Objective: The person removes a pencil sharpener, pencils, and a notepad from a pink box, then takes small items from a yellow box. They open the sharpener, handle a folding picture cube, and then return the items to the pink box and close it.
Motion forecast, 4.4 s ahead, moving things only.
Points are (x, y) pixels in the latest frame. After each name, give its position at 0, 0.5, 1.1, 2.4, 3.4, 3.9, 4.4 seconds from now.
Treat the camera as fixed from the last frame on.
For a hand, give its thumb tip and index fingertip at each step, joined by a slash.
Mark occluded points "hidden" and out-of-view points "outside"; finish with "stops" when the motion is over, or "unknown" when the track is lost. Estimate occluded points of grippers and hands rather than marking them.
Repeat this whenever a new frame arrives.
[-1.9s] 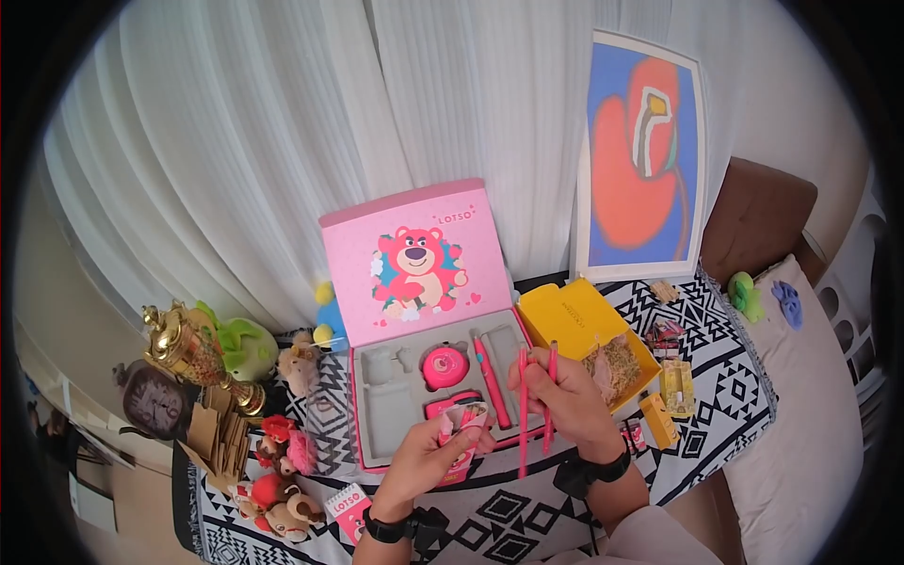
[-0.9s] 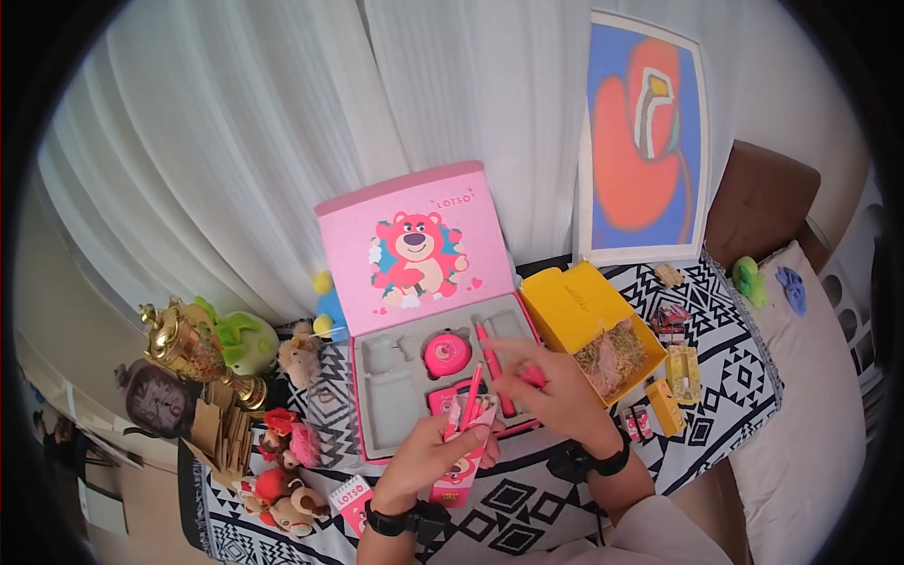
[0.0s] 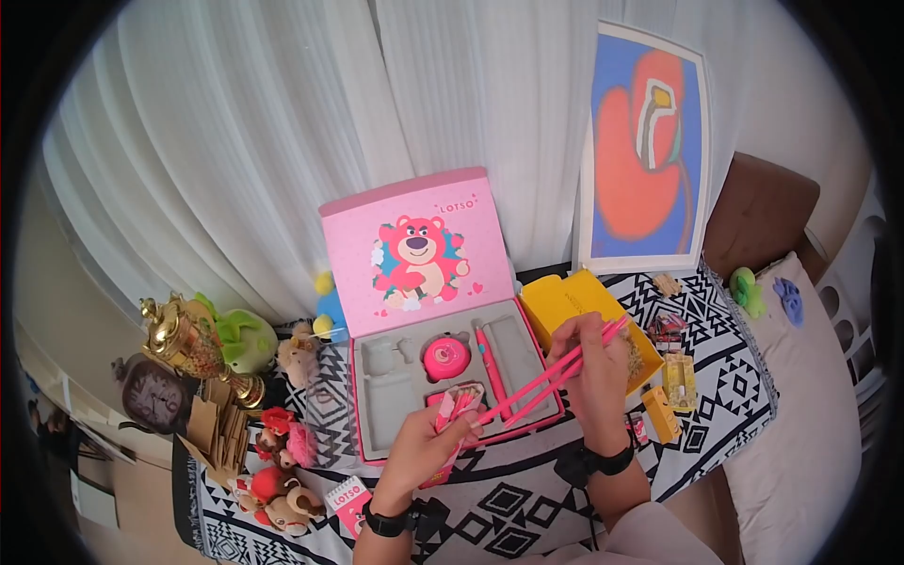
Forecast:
pink Lotso pencil carton: (449, 431) (466, 438) (465, 460) (473, 450) (481, 465) (488, 474) (482, 489)
pink pencil: (548, 373) (544, 375) (495, 385) hidden hidden hidden hidden
pink pencil: (561, 379) (572, 379) (534, 399) (558, 400) (550, 372) (532, 379) (489, 407)
left hand: (469, 417)/(475, 408) (487, 437)/(493, 442) (496, 441)/(504, 434) (468, 404)/(504, 413) (516, 457)/(524, 439) (521, 470)/(537, 444) (514, 471)/(530, 452)
right hand: (599, 311)/(562, 339) (597, 309)/(576, 338) (494, 386)/(494, 378) (555, 335)/(524, 358) (576, 323)/(557, 355) (525, 358)/(518, 369) (485, 422)/(472, 405)

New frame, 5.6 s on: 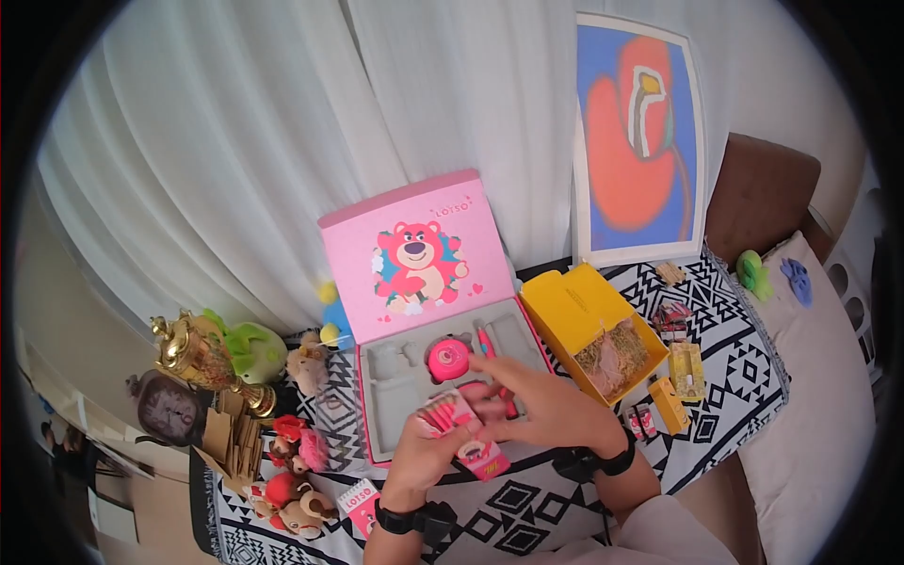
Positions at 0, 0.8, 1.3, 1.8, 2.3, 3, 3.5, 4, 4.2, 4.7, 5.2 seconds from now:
pink Lotso pencil carton: (466, 438) (446, 429) (420, 416) (484, 382) (513, 350) (509, 347) (509, 346) (518, 358) stops
left hand: (482, 426)/(485, 395) (400, 401)/(404, 380) (373, 380)/(383, 374) (411, 377)/(398, 361) (430, 384)/(415, 368) (440, 391)/(432, 378) (446, 394)/(439, 384) (448, 395)/(441, 386) (449, 395)/(443, 386) (466, 400)/(462, 394) (527, 545)/(525, 500)
right hand: (484, 433)/(470, 372) (462, 460)/(473, 441) (438, 466)/(427, 385) (492, 420)/(486, 376) (509, 379)/(517, 347) (508, 377)/(514, 352) (509, 379)/(507, 359) (494, 398)/(510, 359) (492, 401)/(509, 359) (580, 431)/(592, 398) (532, 531)/(528, 491)

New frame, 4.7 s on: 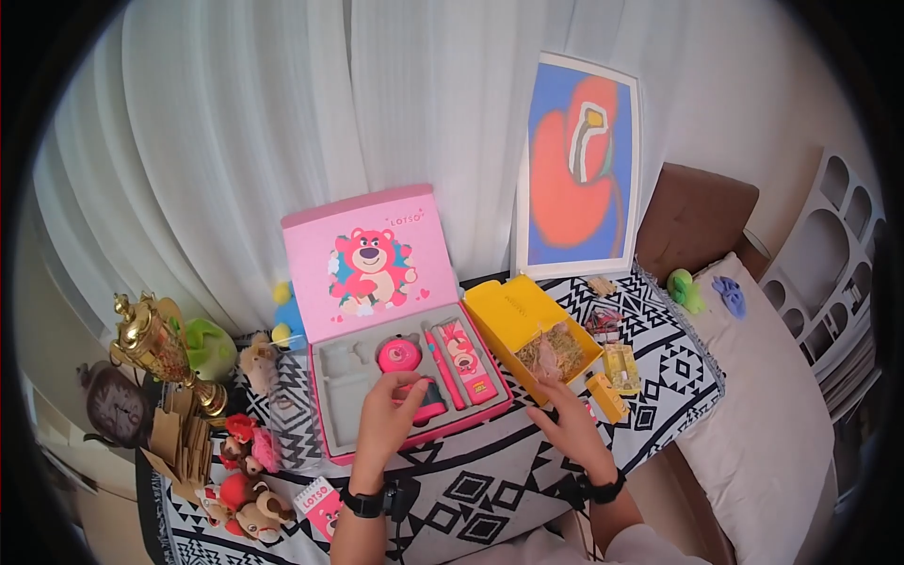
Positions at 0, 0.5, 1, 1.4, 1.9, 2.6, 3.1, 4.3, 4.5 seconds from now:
pink Lotso spiral notepad: (321, 507) (321, 507) (321, 507) (321, 507) (321, 507) (319, 512) (319, 428) (344, 393) (354, 412)
pink strawberry eraser: hidden (580, 452) (580, 452) (580, 452) (581, 451) (485, 469) (478, 466) (431, 423) (391, 382)
left hand: (423, 386)/(417, 382) (493, 527)/(483, 485) (500, 542)/(482, 501) (501, 540)/(479, 501) (454, 544)/(431, 515) (343, 535)/(312, 511) (314, 435)/(304, 425) (380, 399)/(369, 383) (394, 387)/(395, 380)
right hand: (529, 413)/(537, 384) (492, 517)/(483, 479) (493, 515)/(489, 480) (494, 516)/(488, 485) (585, 460)/(588, 442) (504, 469)/(485, 462) (478, 463)/(478, 461) (441, 420)/(436, 411) (408, 385)/(405, 375)

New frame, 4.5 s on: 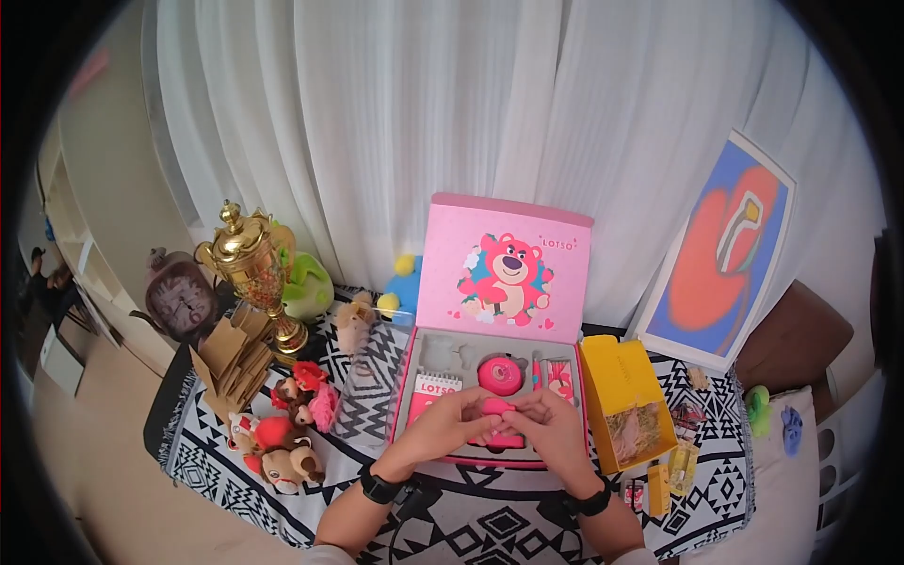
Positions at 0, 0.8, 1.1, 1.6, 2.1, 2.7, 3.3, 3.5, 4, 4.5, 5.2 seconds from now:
pink strawberry eraser: (496, 407) (467, 378) (465, 381) hidden hidden (467, 355) stops
small yellow carton: (658, 490) (658, 490) (658, 490) (658, 490) (658, 490) (657, 489) (656, 488) (670, 487) (569, 459) (550, 464) (547, 484)
left hand: (498, 413)/(500, 406) (460, 375)/(463, 392) (453, 370)/(454, 384) (429, 359)/(428, 355) (429, 359)/(427, 354) (442, 364)/(444, 366) (454, 372)/(455, 375) (458, 377)/(461, 380) (534, 433)/(541, 421) (531, 439)/(542, 430) (531, 452)/(524, 452)
right hand: (510, 415)/(511, 404) (480, 376)/(479, 371) (478, 383)/(480, 377) (466, 361)/(469, 358) (479, 383)/(465, 366) (638, 466)/(643, 450) (649, 504)/(660, 505) (665, 500)/(678, 500) (565, 482)/(583, 465) (541, 484)/(554, 464) (558, 487)/(551, 485)

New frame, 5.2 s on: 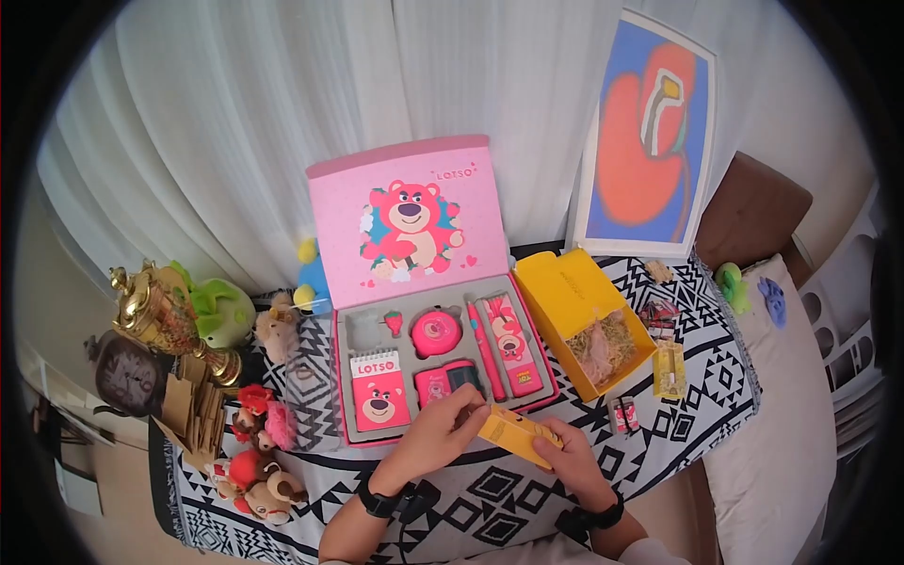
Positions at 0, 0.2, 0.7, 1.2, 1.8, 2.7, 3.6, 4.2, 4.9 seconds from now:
small yellow carton: (520, 436) (523, 437) (527, 454) (529, 457) (533, 447) (526, 479) (527, 477) (529, 480) (547, 461)
clear yellow packet with small bottle: (670, 370) (670, 370) (670, 370) (670, 370) (670, 370) (666, 363) (596, 339) (607, 343) (608, 344)
left hand: (486, 411)/(479, 411) (491, 414)/(488, 414) (499, 457)/(501, 441) (493, 471)/(495, 447) (505, 443)/(504, 426) (516, 457)/(505, 452) (518, 454)/(505, 451) (518, 457)/(512, 453) (520, 450)/(519, 441)
right hand: (531, 437)/(525, 435) (541, 430)/(527, 439) (540, 437)/(527, 459) (538, 447)/(529, 458) (532, 470)/(532, 453) (650, 386)/(679, 362) (595, 356)/(615, 320) (607, 355)/(629, 329) (627, 423)/(645, 392)

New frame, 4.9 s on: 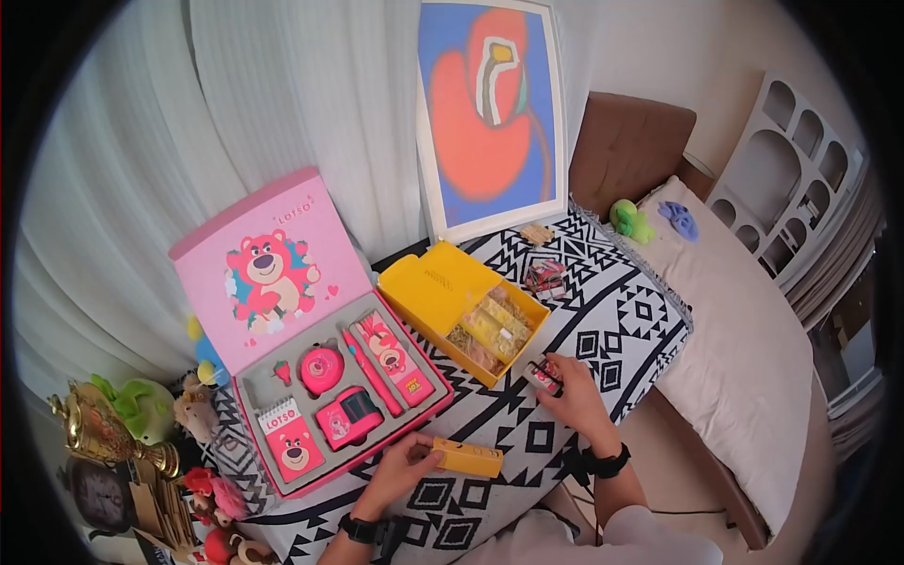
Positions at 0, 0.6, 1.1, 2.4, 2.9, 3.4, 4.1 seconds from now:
pair of pink and black erasers: (544, 376) (523, 371) (516, 392) (259, 394) stops
right hand: (540, 395)/(549, 358) (522, 399)/(527, 351) (507, 409)/(512, 379) (275, 411)/(267, 394) (271, 406)/(268, 401) (269, 381)/(251, 366) (277, 213)/(259, 185)

